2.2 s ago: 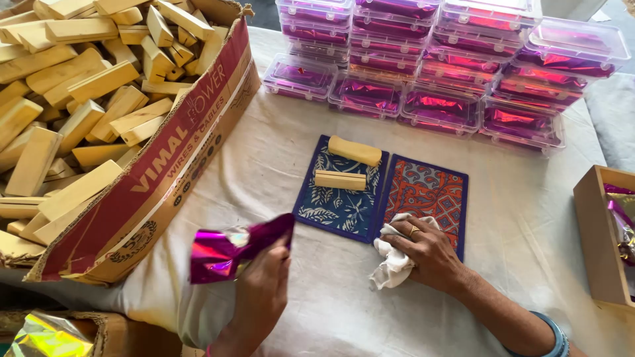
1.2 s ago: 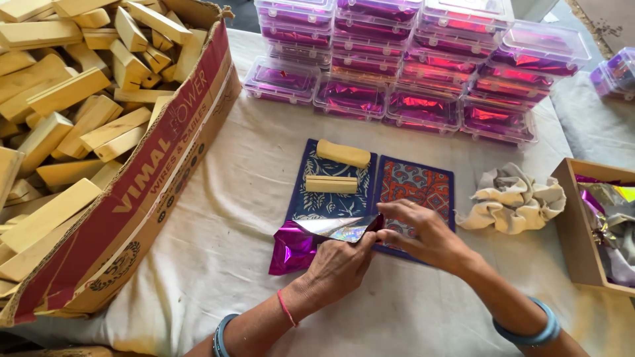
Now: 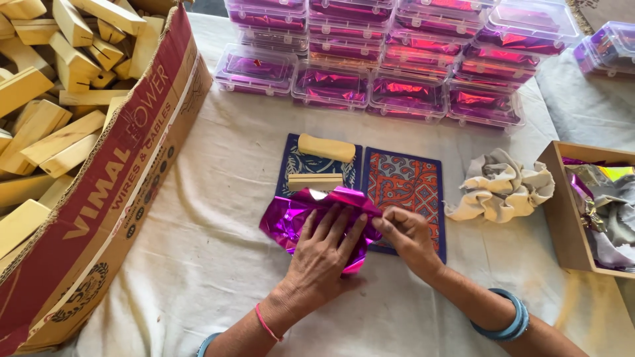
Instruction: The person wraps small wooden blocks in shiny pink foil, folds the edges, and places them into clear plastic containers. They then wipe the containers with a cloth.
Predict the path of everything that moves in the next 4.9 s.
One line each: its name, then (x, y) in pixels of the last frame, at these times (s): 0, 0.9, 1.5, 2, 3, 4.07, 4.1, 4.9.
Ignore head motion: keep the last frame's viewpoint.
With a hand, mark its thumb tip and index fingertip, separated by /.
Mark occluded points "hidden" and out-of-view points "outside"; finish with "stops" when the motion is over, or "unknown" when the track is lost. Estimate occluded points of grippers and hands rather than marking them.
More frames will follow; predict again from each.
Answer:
pink and silver foil sheet: (317, 220) (335, 230) (291, 257) (346, 220) (374, 193) (383, 250) (379, 246) (373, 241)
left hand: (370, 290)/(362, 215) (311, 215)/(329, 204) (315, 215)/(327, 204) (364, 179)/(369, 164) (362, 170)/(367, 177) (356, 256)/(347, 272) (352, 254)/(341, 271) (370, 218)/(358, 179)
right hand: (377, 222)/(383, 232) (375, 235)/(358, 218) (370, 244)/(353, 228) (382, 214)/(362, 223) (411, 183)/(409, 181) (388, 169)/(389, 165) (381, 168)/(382, 163) (397, 188)/(385, 161)

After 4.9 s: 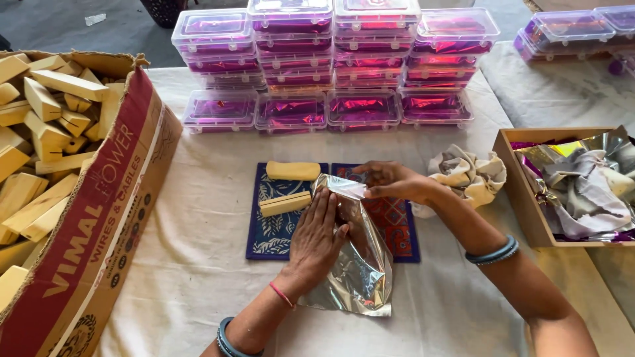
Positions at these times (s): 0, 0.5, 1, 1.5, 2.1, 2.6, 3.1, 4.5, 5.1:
pink and silver foil sheet: (353, 248) (358, 243) (348, 229) (355, 219) (355, 228) (359, 231) (367, 244) (361, 238) (360, 239)
smooth wooden block: (293, 171) (293, 171) (293, 171) (293, 171) (289, 166) (345, 194) (357, 189) (361, 189) (362, 194)
left hand: (346, 226)/(331, 192) (350, 225)/(332, 191) (374, 227)/(370, 191) (363, 236)/(375, 203) (370, 238)/(373, 208) (374, 242)/(369, 203) (342, 210)/(326, 206) (349, 235)/(348, 203) (346, 238)/(345, 213)
right hand: (366, 194)/(353, 171) (368, 203)/(361, 186) (382, 189)/(387, 176) (398, 176)/(400, 162) (301, 180)/(294, 158) (358, 205)/(350, 181) (366, 201)/(361, 179) (365, 202)/(362, 180) (364, 206)/(362, 184)

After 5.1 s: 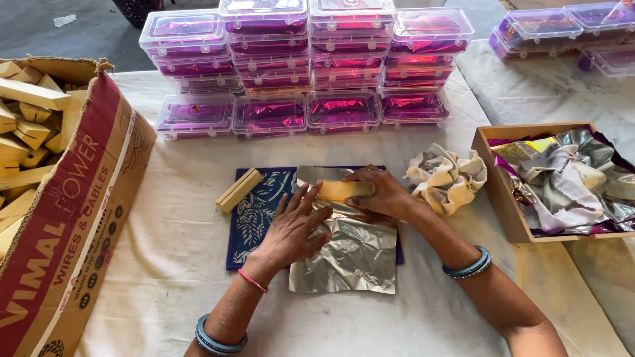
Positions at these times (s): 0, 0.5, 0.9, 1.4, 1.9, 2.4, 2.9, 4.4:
left hand: (331, 236)/(329, 211) (331, 234)/(329, 210) (330, 236)/(329, 209) (316, 231)/(313, 201) (333, 201)/(332, 160) (338, 203)/(339, 166) (339, 201)/(339, 177) (328, 195)/(333, 184)
right hand: (349, 202)/(346, 181) (364, 175)/(363, 163) (362, 176)/(364, 170) (363, 170)/(365, 167) (363, 179)/(364, 176) (372, 188)/(373, 185) (370, 186)/(372, 183) (369, 209)/(366, 198)

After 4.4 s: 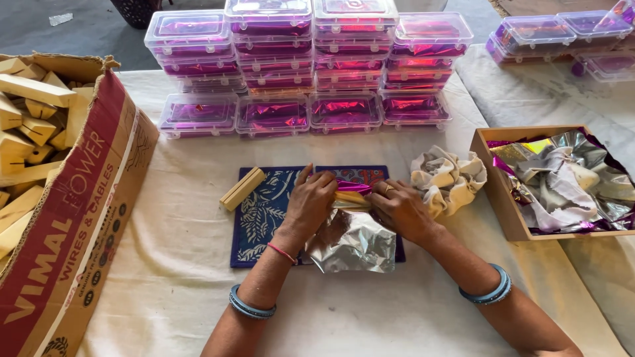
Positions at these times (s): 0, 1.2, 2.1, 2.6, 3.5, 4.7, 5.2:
pink and silver foil sheet: (351, 226) (353, 219) (350, 209) (334, 209) (335, 213) (342, 213) (345, 213)
left hand: (330, 194)/(335, 184) (332, 199)/(334, 191) (357, 224)/(349, 207) (370, 265)/(372, 241) (370, 266)/(373, 243) (370, 264)/(375, 241) (371, 266)/(380, 245)
right hand: (372, 209)/(368, 197) (369, 204)/(377, 187) (363, 203)/(369, 184) (359, 190)/(359, 171) (365, 199)/(358, 185) (389, 191)/(393, 183) (408, 197)/(415, 185)

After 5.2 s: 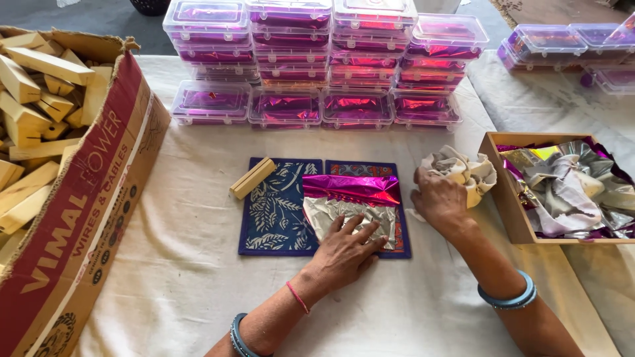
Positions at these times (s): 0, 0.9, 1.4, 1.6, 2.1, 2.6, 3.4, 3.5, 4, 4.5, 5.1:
pink and silver foil sheet: (351, 205) (343, 203) (345, 203) (349, 201) (348, 202) (343, 203) (336, 202) (336, 202) (332, 205) (343, 208) (341, 208)
right hand: (412, 193)/(421, 181) (358, 186)/(355, 172) (362, 187)/(356, 164) (384, 175)/(385, 154) (402, 183)/(404, 175) (357, 183)/(355, 167) (352, 193)/(358, 179) (352, 193)/(359, 179) (355, 200)/(353, 192) (370, 182)/(368, 170) (361, 205)/(362, 187)

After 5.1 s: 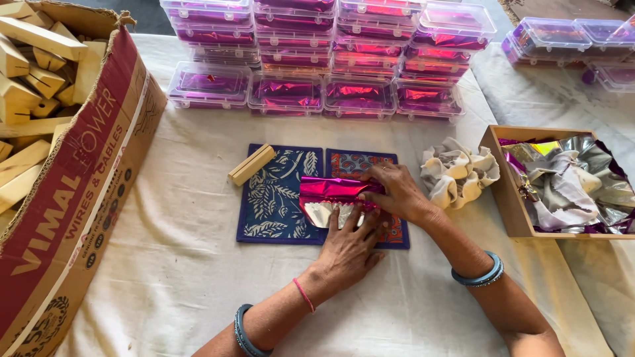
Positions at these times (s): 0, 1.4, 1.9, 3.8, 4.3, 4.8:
pink and silver foil sheet: (343, 198) (352, 196) (349, 195) (355, 141) stops
left hand: (383, 253)/(385, 222) (336, 204)/(332, 180) (329, 205)/(327, 178) unknown
right hand: (363, 196)/(364, 178) (367, 204)/(366, 180) (363, 200)/(363, 179) (352, 191)/(350, 176) (352, 191)/(351, 178) (366, 191)/(367, 179)

